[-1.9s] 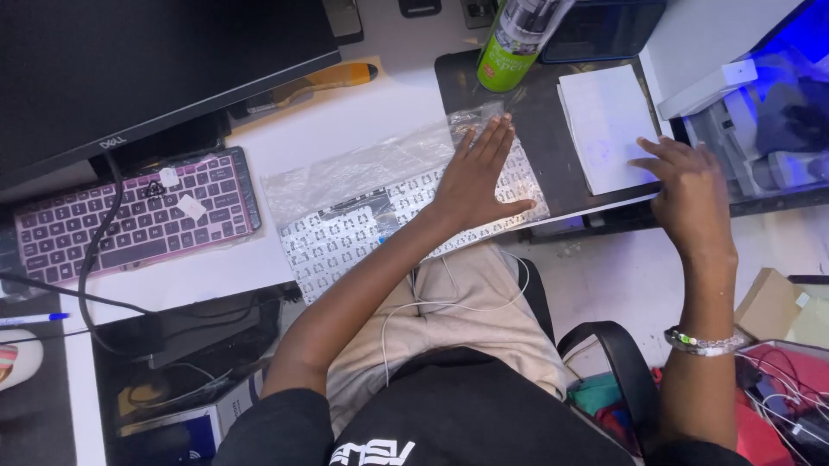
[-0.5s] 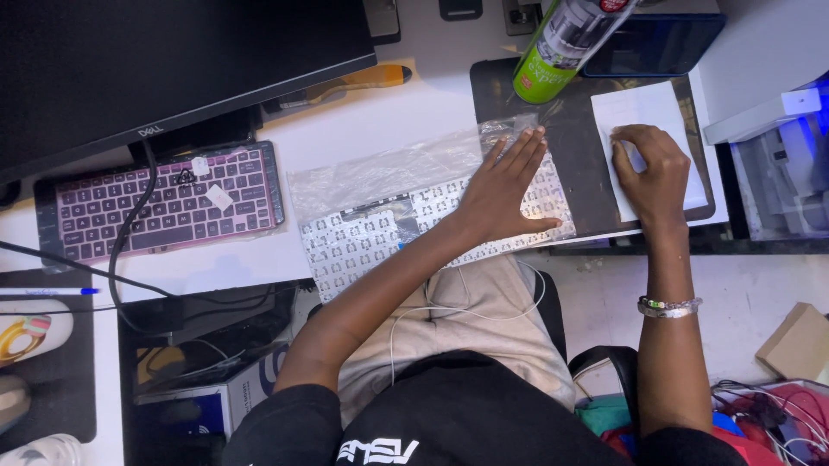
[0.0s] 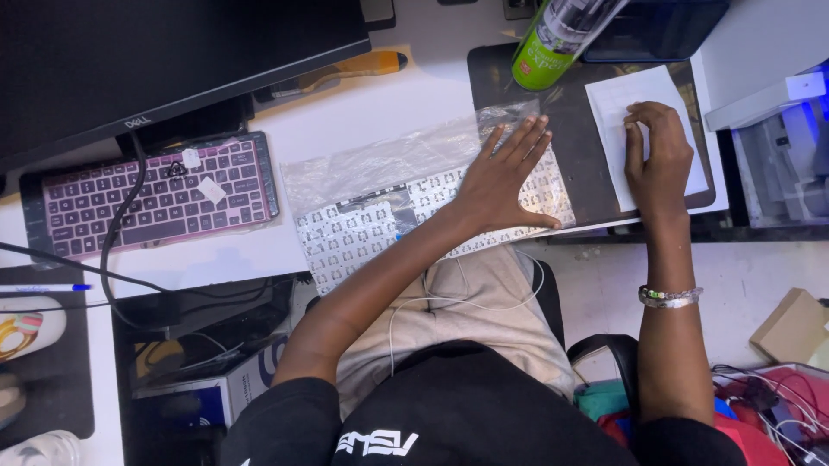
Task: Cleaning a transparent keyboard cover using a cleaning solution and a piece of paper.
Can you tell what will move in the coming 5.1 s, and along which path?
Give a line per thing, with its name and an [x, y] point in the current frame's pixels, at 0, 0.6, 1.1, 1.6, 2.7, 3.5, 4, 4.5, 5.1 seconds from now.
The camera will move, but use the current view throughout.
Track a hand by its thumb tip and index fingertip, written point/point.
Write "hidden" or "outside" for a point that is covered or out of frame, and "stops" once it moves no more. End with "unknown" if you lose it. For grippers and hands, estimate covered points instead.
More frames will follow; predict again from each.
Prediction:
small white sticker: [628, 122] [606, 237] [573, 247] [538, 258] [574, 219] [537, 221] stops
left hand: [560, 228]/[550, 131] [554, 220]/[577, 181] [546, 191]/[555, 194] [540, 209]/[531, 194] [554, 231]/[543, 148] [544, 234]/[541, 147] [544, 237]/[541, 146] [545, 235]/[542, 147] [550, 242]/[541, 149]
right hand: [639, 121]/[632, 120] [608, 236]/[607, 231] [577, 260]/[578, 256] [536, 259]/[538, 264] [584, 224]/[580, 224] [541, 220]/[540, 221] [545, 221]/[539, 222] [578, 229]/[540, 224] [621, 150]/[629, 140]

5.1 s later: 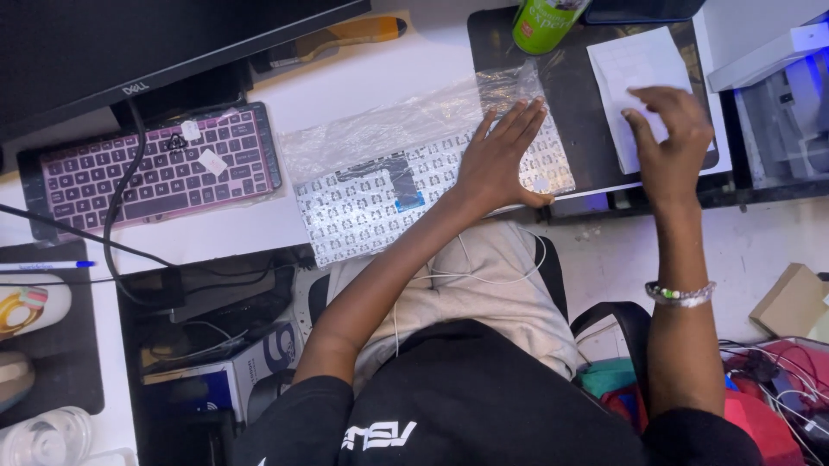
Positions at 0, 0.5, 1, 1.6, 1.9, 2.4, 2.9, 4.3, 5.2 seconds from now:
small white sticker: hidden hidden [628, 81] [629, 74] [559, 133] [572, 132] [574, 136] [575, 142] [572, 143]
left hand: [553, 205]/[543, 110] [553, 204]/[543, 109] [553, 202]/[543, 109] [552, 161]/[540, 108] [554, 164]/[539, 111] [521, 155]/[513, 138] [521, 152]/[533, 131] [552, 95]/[554, 100] [548, 92]/[542, 97]
right hand: [624, 104]/[632, 93] [623, 94]/[623, 68] [628, 83]/[629, 78] [637, 72]/[634, 75] [558, 130]/[562, 132] [583, 137]/[580, 136] [586, 140]/[582, 137] [583, 149]/[581, 139] [581, 152]/[580, 139]

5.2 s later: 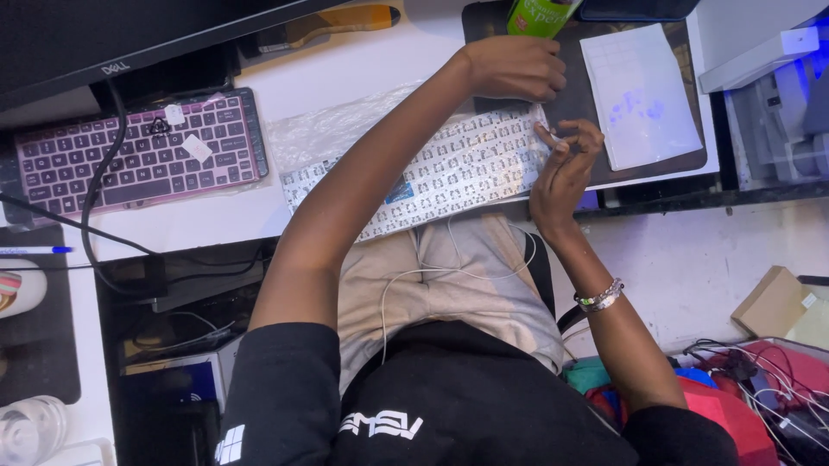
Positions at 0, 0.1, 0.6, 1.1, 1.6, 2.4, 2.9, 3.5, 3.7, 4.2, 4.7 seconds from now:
silver keyboard in clear plastic sleeve: [414, 163] [414, 163] [412, 161] [407, 158] [406, 155] [404, 148] stops
small white sticker: [558, 137] [558, 137] [548, 135] [517, 145] [500, 151] [493, 151] [485, 169] [512, 126] [511, 126] hidden hidden
left hand: [537, 86]/[531, 90] [530, 87]/[531, 91] [520, 85]/[527, 86] [515, 84]/[521, 79] [496, 56]/[499, 57] [513, 116]/[522, 96] [510, 109]/[514, 87] [506, 109]/[510, 85] [506, 109]/[510, 86] stops
right hand: [567, 146]/[567, 133] [564, 146]/[565, 133] [549, 151]/[548, 148] [523, 157]/[523, 154] [511, 163]/[505, 167] [501, 163]/[485, 150] [508, 170]/[495, 182] [520, 127]/[515, 126] [514, 127]/[510, 126] [520, 135]/[508, 130] [515, 137]/[505, 132]

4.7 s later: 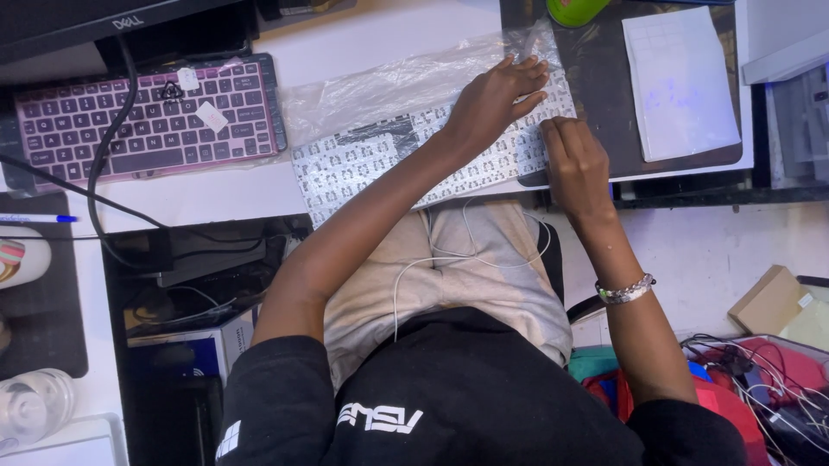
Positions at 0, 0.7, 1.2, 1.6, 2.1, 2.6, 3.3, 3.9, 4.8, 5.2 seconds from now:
small white sticker: hidden hidden hidden hidden hidden [644, 56] [589, 60] [527, 93] [551, 88] hidden
left hand: [543, 98]/[550, 79] [545, 98]/[551, 74] [540, 98]/[551, 76] [538, 96]/[553, 77] [536, 98]/[551, 80] [535, 91]/[551, 71] [514, 83]/[537, 58] [517, 88]/[536, 53] [511, 73]/[527, 55] [530, 120]/[539, 89]
right hand: [555, 128]/[545, 123] [578, 144]/[548, 122] [585, 145]/[552, 123] [633, 69]/[635, 48] [631, 67]/[633, 55] [650, 52]/[642, 53] [592, 55]/[596, 59] [534, 90]/[533, 91] [558, 108]/[548, 87] [557, 113]/[550, 90]

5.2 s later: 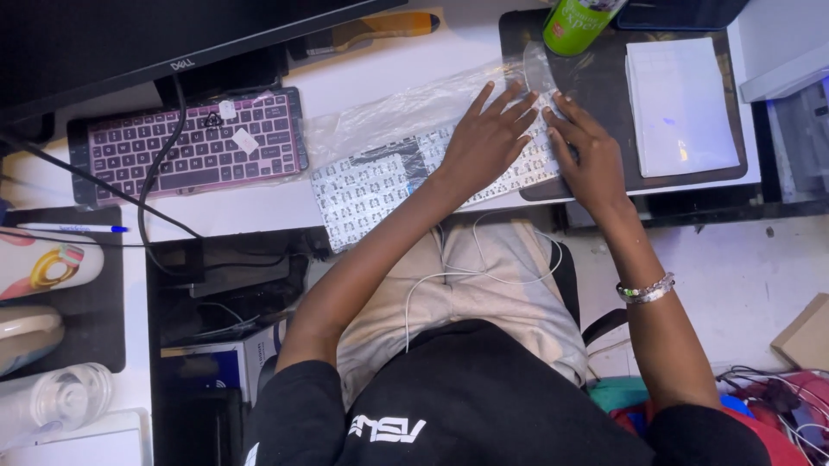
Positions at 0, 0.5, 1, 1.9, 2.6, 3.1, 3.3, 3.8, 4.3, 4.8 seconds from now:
silver keyboard in clear plastic sleeve: [437, 155] [449, 164] [457, 168] [458, 162] stops
left hand: [530, 140]/[537, 112] [556, 190]/[560, 146] [513, 160]/[518, 120] [572, 117]/[608, 103] [583, 74]/[589, 83] [585, 119]/[617, 96] [576, 127]/[601, 102] [574, 94]/[569, 95] [579, 98]/[588, 81] [573, 127]/[608, 105]
right hand: [552, 132]/[545, 112] [566, 167]/[565, 143] [582, 135]/[580, 129] [598, 122]/[600, 112] [597, 116]/[603, 108] [617, 123]/[597, 114] [616, 108]/[596, 112] [594, 122]/[592, 122] stops

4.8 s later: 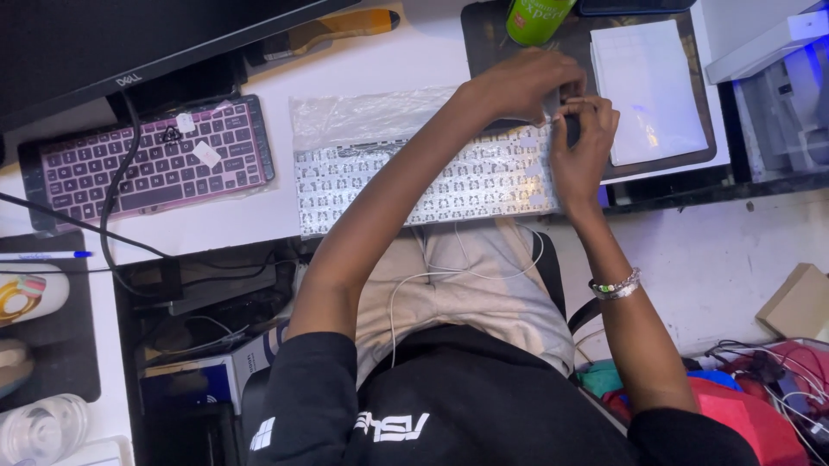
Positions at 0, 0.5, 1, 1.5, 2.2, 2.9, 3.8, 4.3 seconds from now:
left hand: [541, 122]/[573, 98] [538, 120]/[546, 112] [515, 104]/[543, 115] [521, 112]/[541, 111] [531, 91]/[543, 89] [533, 134]/[533, 114] [512, 111]/[529, 117] [517, 110]/[530, 110]
right hand: [563, 118]/[558, 115] [562, 121]/[557, 120] [564, 124]/[553, 119] [568, 131]/[548, 129] [573, 134]/[547, 130] [568, 128]/[549, 123] [547, 121]/[544, 109] [542, 115]/[537, 116]

